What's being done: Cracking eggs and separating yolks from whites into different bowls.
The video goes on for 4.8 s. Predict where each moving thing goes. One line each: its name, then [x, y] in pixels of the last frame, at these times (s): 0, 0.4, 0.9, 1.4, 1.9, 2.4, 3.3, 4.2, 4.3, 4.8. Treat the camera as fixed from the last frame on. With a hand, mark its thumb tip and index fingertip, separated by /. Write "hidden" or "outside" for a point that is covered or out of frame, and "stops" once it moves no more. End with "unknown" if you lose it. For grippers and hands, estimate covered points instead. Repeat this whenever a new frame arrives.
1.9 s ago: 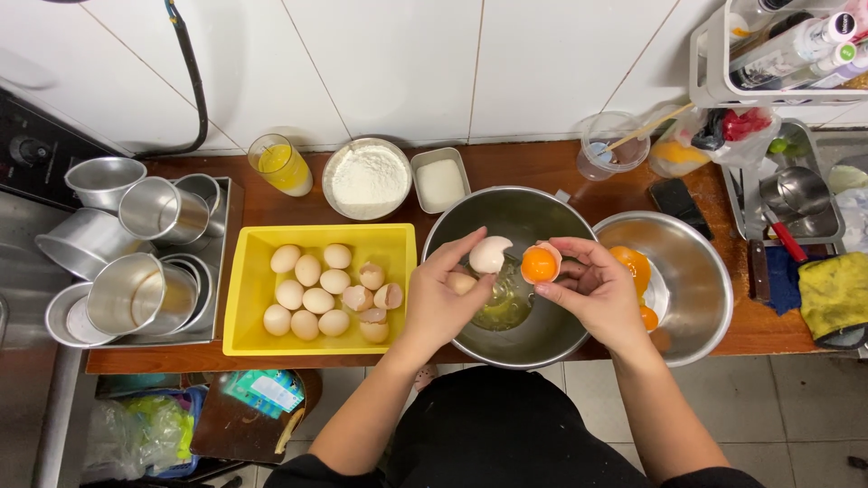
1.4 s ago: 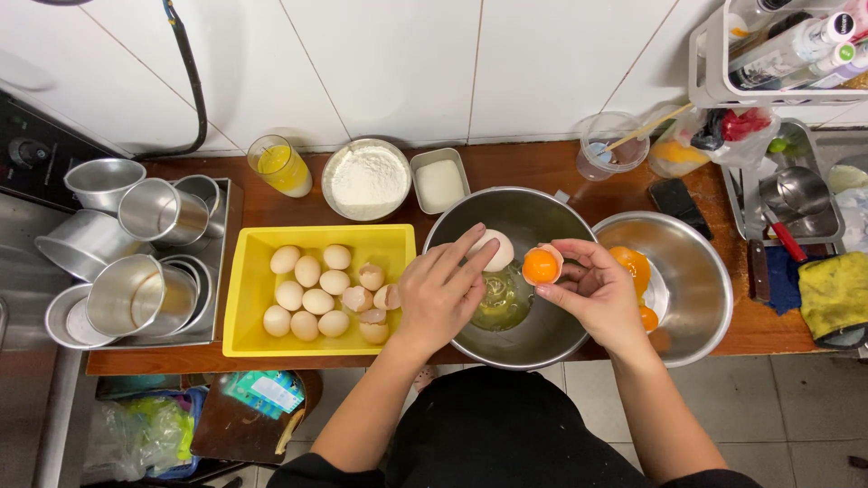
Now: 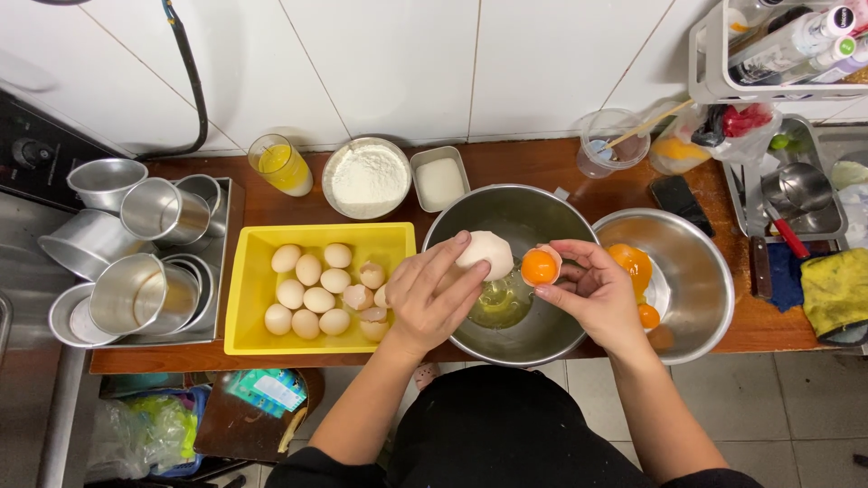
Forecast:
eggshell half: [541, 266] [540, 265] [546, 263] [532, 259] [544, 260] [533, 269] [528, 267] [584, 259] [597, 259] [665, 261]
light brown egg: hidden hidden [461, 301] [467, 302] [468, 300] [467, 296] [468, 287] [453, 299] [453, 299] [446, 286]
left hand: [478, 278]/[484, 263] [479, 275]/[495, 255] [479, 258]/[485, 246] [485, 259]/[491, 253] [485, 259]/[491, 252] [485, 259]/[483, 240] [508, 283]/[504, 242] [463, 268]/[460, 235] [462, 269]/[461, 236] [470, 282]/[474, 244]
right hand: [543, 290]/[551, 247] [543, 289]/[551, 247] [548, 285]/[560, 244] [536, 283]/[541, 238] [535, 282]/[544, 240] [530, 293]/[542, 254] [523, 291]/[532, 252] [577, 286]/[599, 240] [590, 285]/[615, 241] [651, 280]/[689, 246]

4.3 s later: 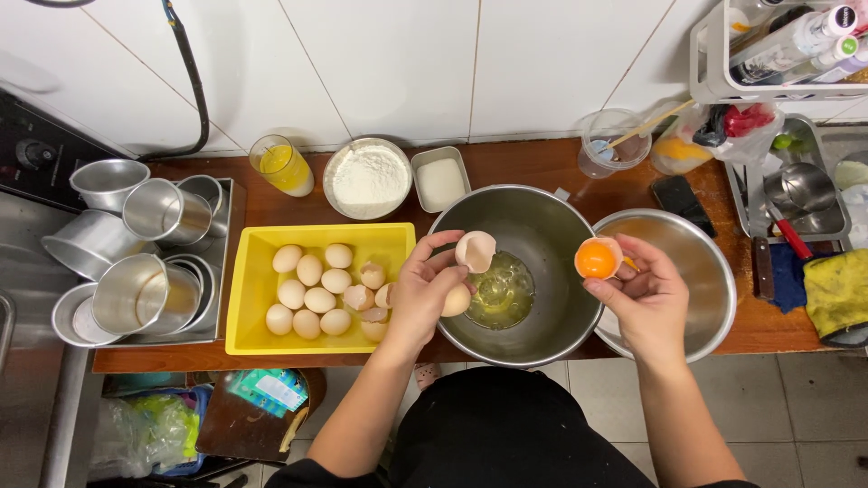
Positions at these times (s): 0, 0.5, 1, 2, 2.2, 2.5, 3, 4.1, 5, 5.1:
eggshell half: [475, 251] [481, 254] [485, 260] [379, 257] [379, 279] [389, 282] stops
eggshell half: [598, 258] [666, 259] [677, 274] [382, 252] [381, 274] [388, 260] stops
light brown egg: [454, 298] [447, 285] [456, 290] [375, 311] [370, 308] [363, 302] [352, 294] [492, 271] [476, 279] [472, 277]
pale cream egg: [336, 281] [336, 281] [336, 281] [336, 281] [336, 281] [340, 272] [345, 257] [521, 269] [512, 266] [511, 265]
left hand: [463, 268]/[462, 236] [471, 280]/[475, 243] [475, 282]/[482, 240] [385, 282]/[368, 245] [361, 282]/[345, 260] [355, 291]/[338, 267] [368, 261]/[341, 250] [482, 260]/[498, 248] [511, 282]/[509, 244] [509, 283]/[507, 243]
right hand: [591, 284]/[616, 240] [653, 279]/[690, 245] [660, 287]/[684, 259] [514, 309]/[535, 240] [516, 308]/[529, 250] [527, 300]/[536, 257] [519, 296]/[518, 264] [507, 287]/[527, 249] [524, 284]/[525, 246] [522, 288]/[523, 249]

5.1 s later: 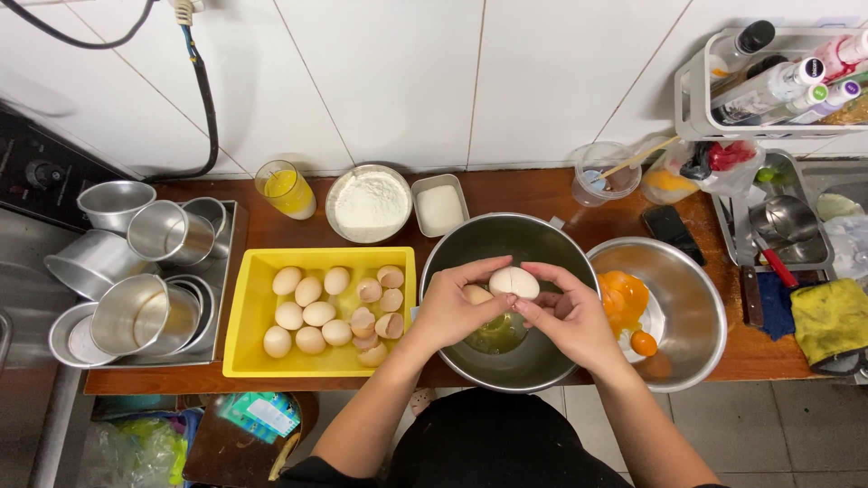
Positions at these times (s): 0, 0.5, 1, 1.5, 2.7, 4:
light brown egg: [476, 294] [478, 295] [479, 293] [473, 311] [478, 322] [473, 320]
pale cream egg: [514, 283] [517, 285] [521, 292] [510, 296] [552, 303] [541, 301]
left hand: [512, 300]/[510, 261] [511, 304]/[512, 270] [515, 299]/[514, 272] [499, 292]/[504, 268] [500, 307]/[476, 279] [482, 278]/[477, 277]
right hand: [525, 305]/[525, 268] [526, 303]/[526, 269] [529, 298]/[527, 272] [538, 298]/[534, 273] [565, 301]/[559, 261] [562, 287]/[551, 266]

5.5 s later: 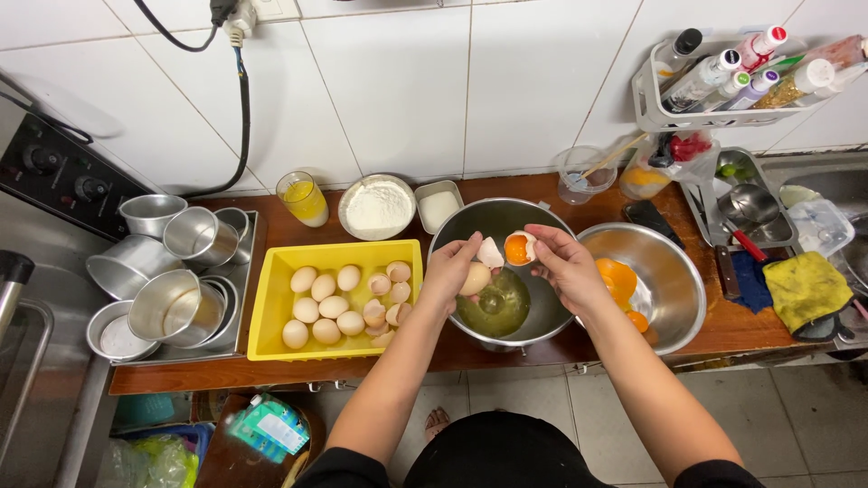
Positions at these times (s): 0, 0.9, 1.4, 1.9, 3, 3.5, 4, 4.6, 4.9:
pale cream egg: [519, 248] [515, 247] [534, 241] [544, 241] [525, 255] [519, 254] [507, 246] [545, 235] [547, 236]
left hand: [479, 232]/[486, 251] [485, 235]/[496, 252] [476, 235]/[495, 250] [480, 235]/[491, 248] [490, 251]/[475, 238] [488, 238]/[492, 255] [482, 239]/[492, 251] stops
right hand: [539, 244]/[529, 230] [517, 252]/[512, 232] [535, 251]/[535, 231] [548, 249]/[550, 228] [540, 254]/[535, 238] [529, 251]/[523, 234] [509, 254]/[507, 231] [550, 255]/[538, 232] [553, 254]/[546, 232]

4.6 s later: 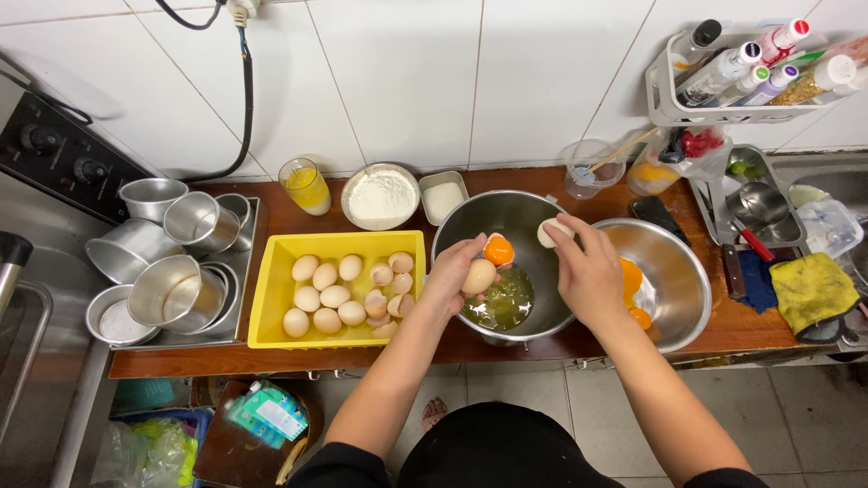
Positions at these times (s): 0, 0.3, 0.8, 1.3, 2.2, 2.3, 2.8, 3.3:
light brown egg: [479, 275] [480, 276] [485, 275] [479, 268] [487, 300] [494, 304] [413, 297] hidden
pale cream egg: [552, 233] [554, 234] [524, 260] [525, 257] [619, 244] [566, 254] [409, 264] hidden
small eggshell half: [498, 249] [499, 251] [500, 251] [494, 245] [504, 267] [513, 270] [408, 268] hidden
left hand: [483, 232]/[493, 246] [484, 234]/[493, 247] [493, 233]/[497, 242] [503, 253]/[491, 227] [486, 260]/[492, 262] [493, 262]/[500, 265] [405, 263]/[399, 259] [360, 255]/[354, 246]
right hand: [557, 254]/[546, 230] [559, 253]/[553, 230] [540, 258]/[534, 244] [545, 256]/[534, 245] [633, 257]/[651, 233] [579, 271]/[595, 239] [488, 304]/[493, 261] [501, 302]/[501, 272]

